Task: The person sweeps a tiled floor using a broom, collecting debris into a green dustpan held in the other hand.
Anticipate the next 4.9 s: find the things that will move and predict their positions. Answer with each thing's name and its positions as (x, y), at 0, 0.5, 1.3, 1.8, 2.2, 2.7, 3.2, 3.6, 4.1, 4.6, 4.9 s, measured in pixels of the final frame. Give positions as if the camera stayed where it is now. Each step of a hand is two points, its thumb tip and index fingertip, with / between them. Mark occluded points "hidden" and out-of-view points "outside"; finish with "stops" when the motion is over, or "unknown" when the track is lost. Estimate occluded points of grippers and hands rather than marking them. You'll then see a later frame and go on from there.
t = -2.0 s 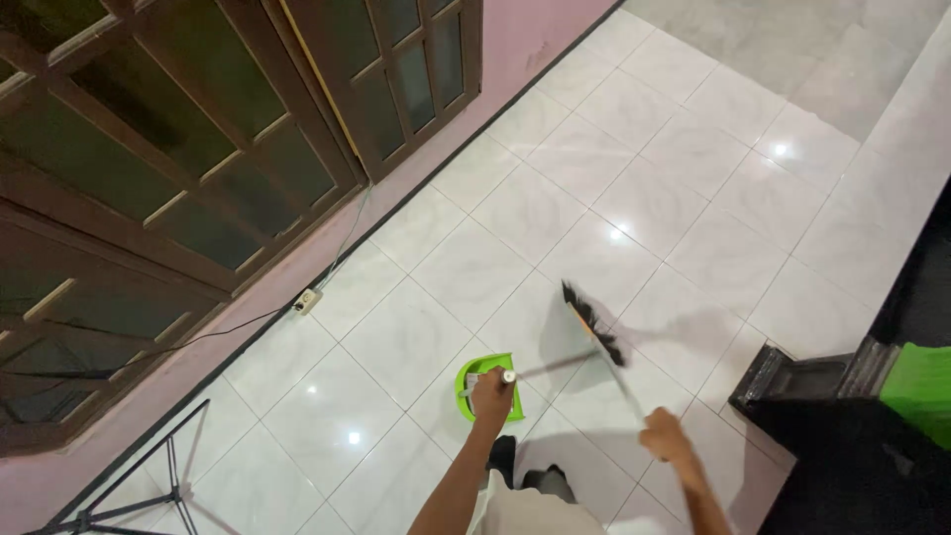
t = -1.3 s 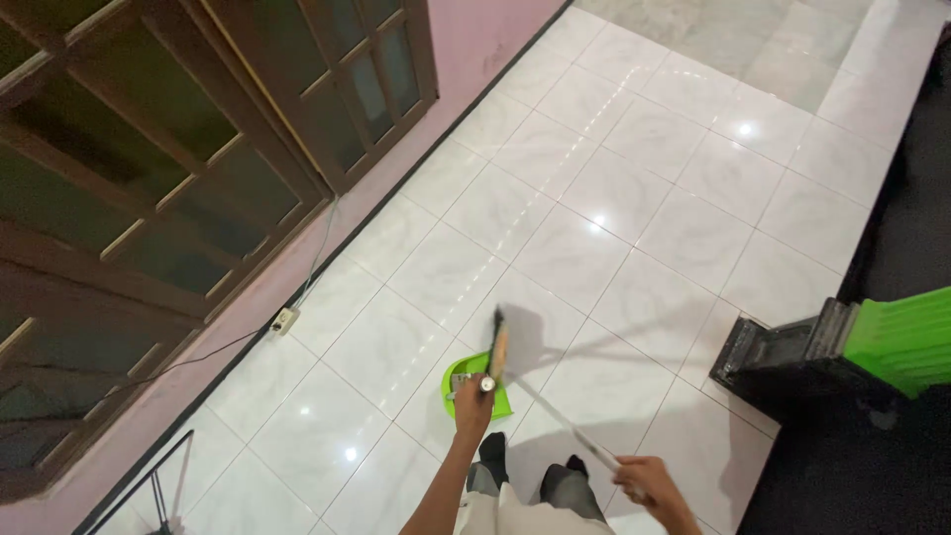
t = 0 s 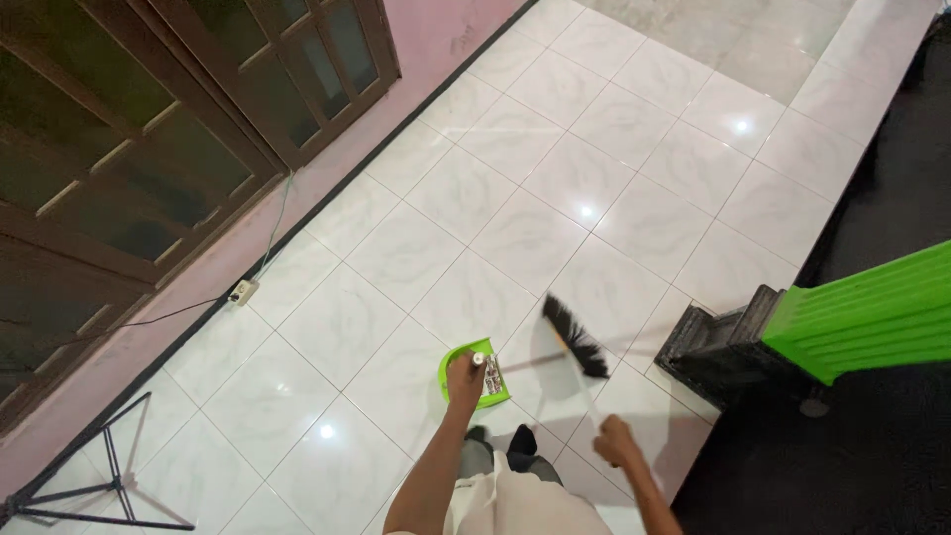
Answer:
green long-handled dustpan: (478, 373) (469, 369) (474, 383) (483, 379) (472, 373) (518, 386) (550, 432) (550, 444) (555, 442) (567, 434) (562, 433)
black-bristled broom: (576, 357) (509, 393) (572, 389) (578, 388) (503, 397) (631, 415) (639, 455) (672, 454) (573, 490) (729, 479) (670, 466)
left hand: (488, 359)/(480, 360) (480, 362)/(473, 352) (476, 367)/(470, 358) (495, 364)/(486, 364) (504, 362)/(496, 361) (515, 396)/(515, 391) (546, 428)/(542, 424) (554, 431)/(548, 427) (555, 424)/(547, 425) (559, 429)/(555, 425) (557, 418)/(551, 414)
right hand: (599, 441)/(601, 438) (630, 492)/(622, 475) (617, 466)/(614, 470) (585, 460)/(585, 466) (540, 492)/(538, 482) outside outside outside outside outside outside

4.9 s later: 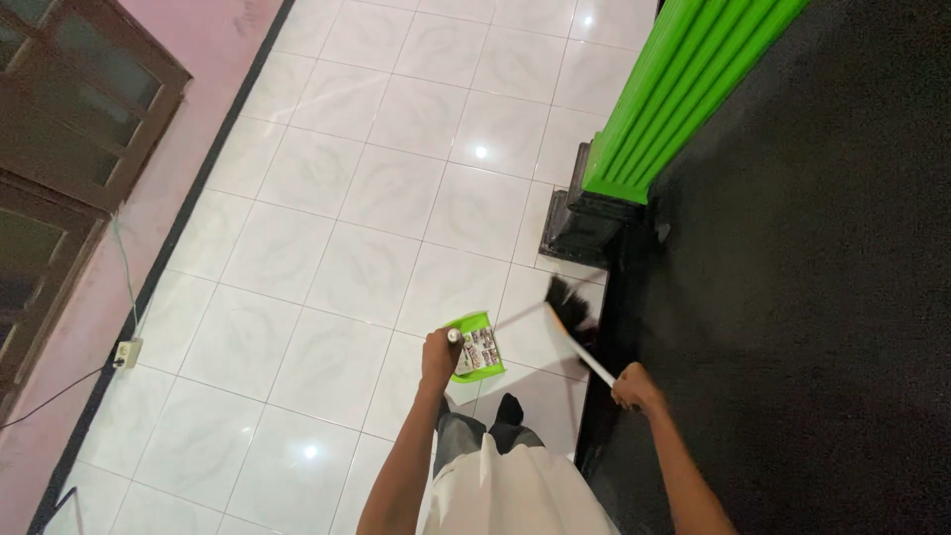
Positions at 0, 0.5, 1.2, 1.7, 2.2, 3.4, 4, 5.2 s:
green long-handled dustpan: (473, 348) (475, 357) (456, 347) (437, 248) (427, 222) (417, 229) (364, 211) (341, 197)
black-bristled broom: (574, 333) (610, 347) (483, 353) (523, 191) (483, 186) (444, 164) (451, 154) (368, 142)
left hand: (463, 338)/(458, 337) (471, 345)/(466, 343) (443, 319)/(438, 324) (418, 251)/(415, 256) (415, 209)/(410, 211) (384, 223)/(385, 229) (348, 212)/(347, 214) (320, 199)/(323, 204)
right hand: (618, 390)/(618, 393) (645, 441)/(647, 434) (578, 424)/(571, 420) (564, 252)/(562, 250) (563, 215)/(559, 216) (546, 171)/(539, 166) (530, 137)/(527, 139) (489, 131)/(483, 129)

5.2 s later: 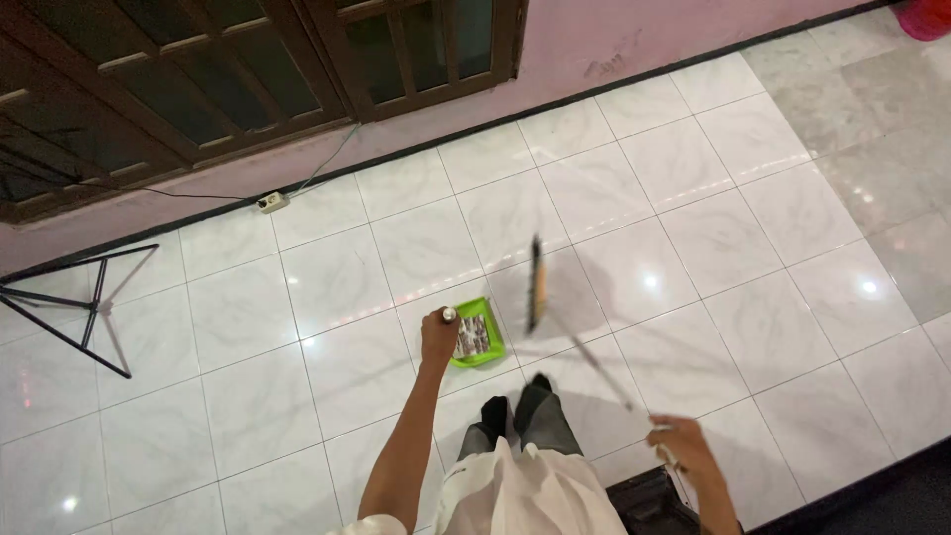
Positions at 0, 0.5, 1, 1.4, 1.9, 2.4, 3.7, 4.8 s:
green long-handled dustpan: (473, 333) (477, 290) (493, 277) (495, 275) (474, 261) (431, 224) (424, 223) (395, 230)
black-bristled broom: (547, 305) (584, 303) (635, 252) (556, 279) (523, 278) (567, 222) (458, 255) (483, 213)
left hand: (456, 317)/(454, 319) (465, 264)/(461, 264) (481, 254)/(478, 255) (485, 252)/(481, 256) (456, 237)/(452, 239) (418, 214)/(414, 214) (425, 211)/(419, 215) (389, 214)/(385, 219)
right hand: (650, 442)/(649, 422) (638, 366)/(636, 359) (694, 322)/(696, 313) (604, 345)/(608, 338) (674, 339)/(662, 330) (592, 287)/(597, 281) (554, 313)/(547, 311) (566, 261)/(566, 255)

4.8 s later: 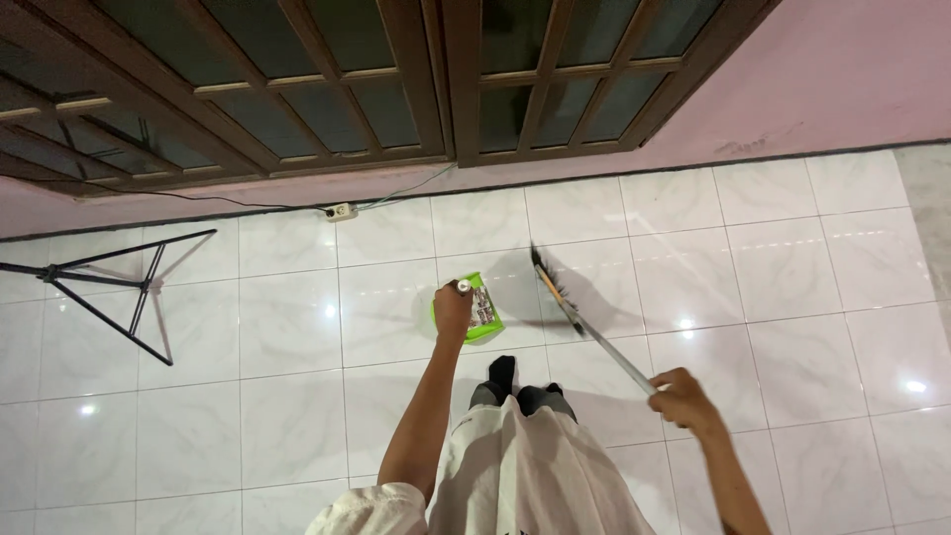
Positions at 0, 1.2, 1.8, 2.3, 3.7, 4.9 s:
green long-handled dustpan: (474, 308) (486, 256) (489, 231) (482, 225) (471, 186) (517, 180)
black-bristled broom: (572, 311) (625, 246) (591, 240) (553, 239) (580, 196) (594, 195)
left hand: (471, 289)/(465, 291) (476, 240)/(469, 243) (476, 207)/(472, 212) (474, 204)/(469, 210) (461, 169)/(455, 173) (502, 168)/(498, 172)
right hand: (656, 404)/(654, 389) (687, 344)/(687, 333) (711, 320)/(701, 311) (603, 293)/(602, 299) (666, 278)/(664, 271) (680, 323)/(680, 313)

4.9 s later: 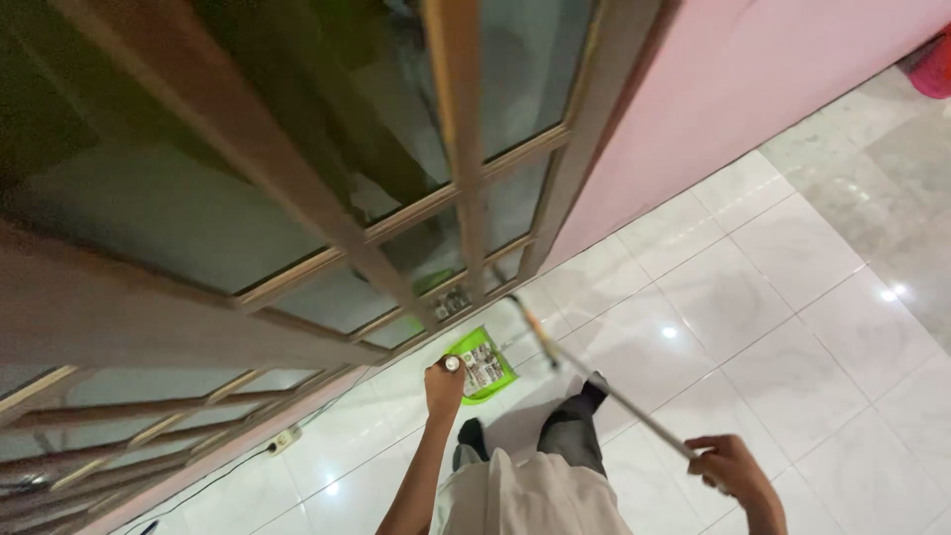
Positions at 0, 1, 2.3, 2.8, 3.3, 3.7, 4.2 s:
green long-handled dustpan: (478, 366) (599, 318) (628, 316) (661, 351) (652, 354) (654, 350) (663, 400)
black-bristled broom: (556, 346) (694, 299) (763, 304) (753, 300) (707, 340) (688, 370) (790, 363)
left hand: (460, 361)/(458, 363) (589, 301)/(576, 305) (611, 320)/(603, 324) (646, 354)/(640, 361) (637, 345)/(626, 348) (637, 342)/(628, 346) (643, 399)/(635, 401)
right hand: (691, 464)/(686, 445) (786, 381)/(779, 367) (808, 372)/(815, 379) (892, 375)/(876, 366) (796, 396)/(789, 386) (831, 403)/(810, 393) (893, 442)/(891, 443)

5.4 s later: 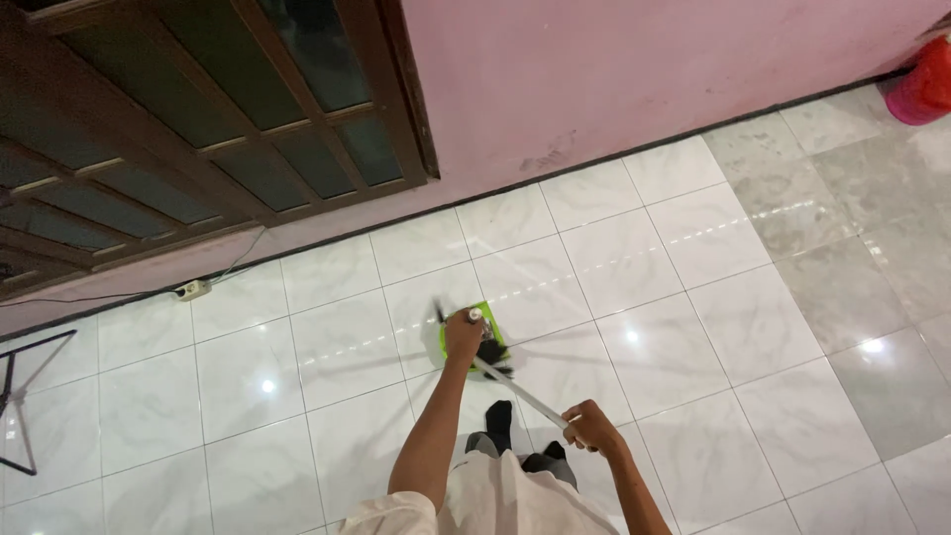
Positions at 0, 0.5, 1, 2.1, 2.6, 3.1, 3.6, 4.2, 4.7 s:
green long-handled dustpan: (477, 333) (490, 353) (519, 417) (521, 430) (532, 463) (520, 466) (514, 463) (549, 470) (559, 488)
black-bristled broom: (495, 369) (599, 356) (601, 406) (554, 457) (663, 476) (606, 480) (553, 493) (642, 521) (580, 519)
left hand: (481, 317)/(478, 319) (479, 359)/(478, 358) (511, 408)/(506, 406) (521, 425)/(515, 421) (522, 457)/(518, 459) (532, 449)/(524, 433) (539, 461)/(533, 445) (549, 484)/(550, 476) (566, 485)/(560, 478)
right hand: (570, 437)/(565, 423) (713, 507)/(706, 486) (671, 489)/(666, 475) outside outside outside outside outside outside

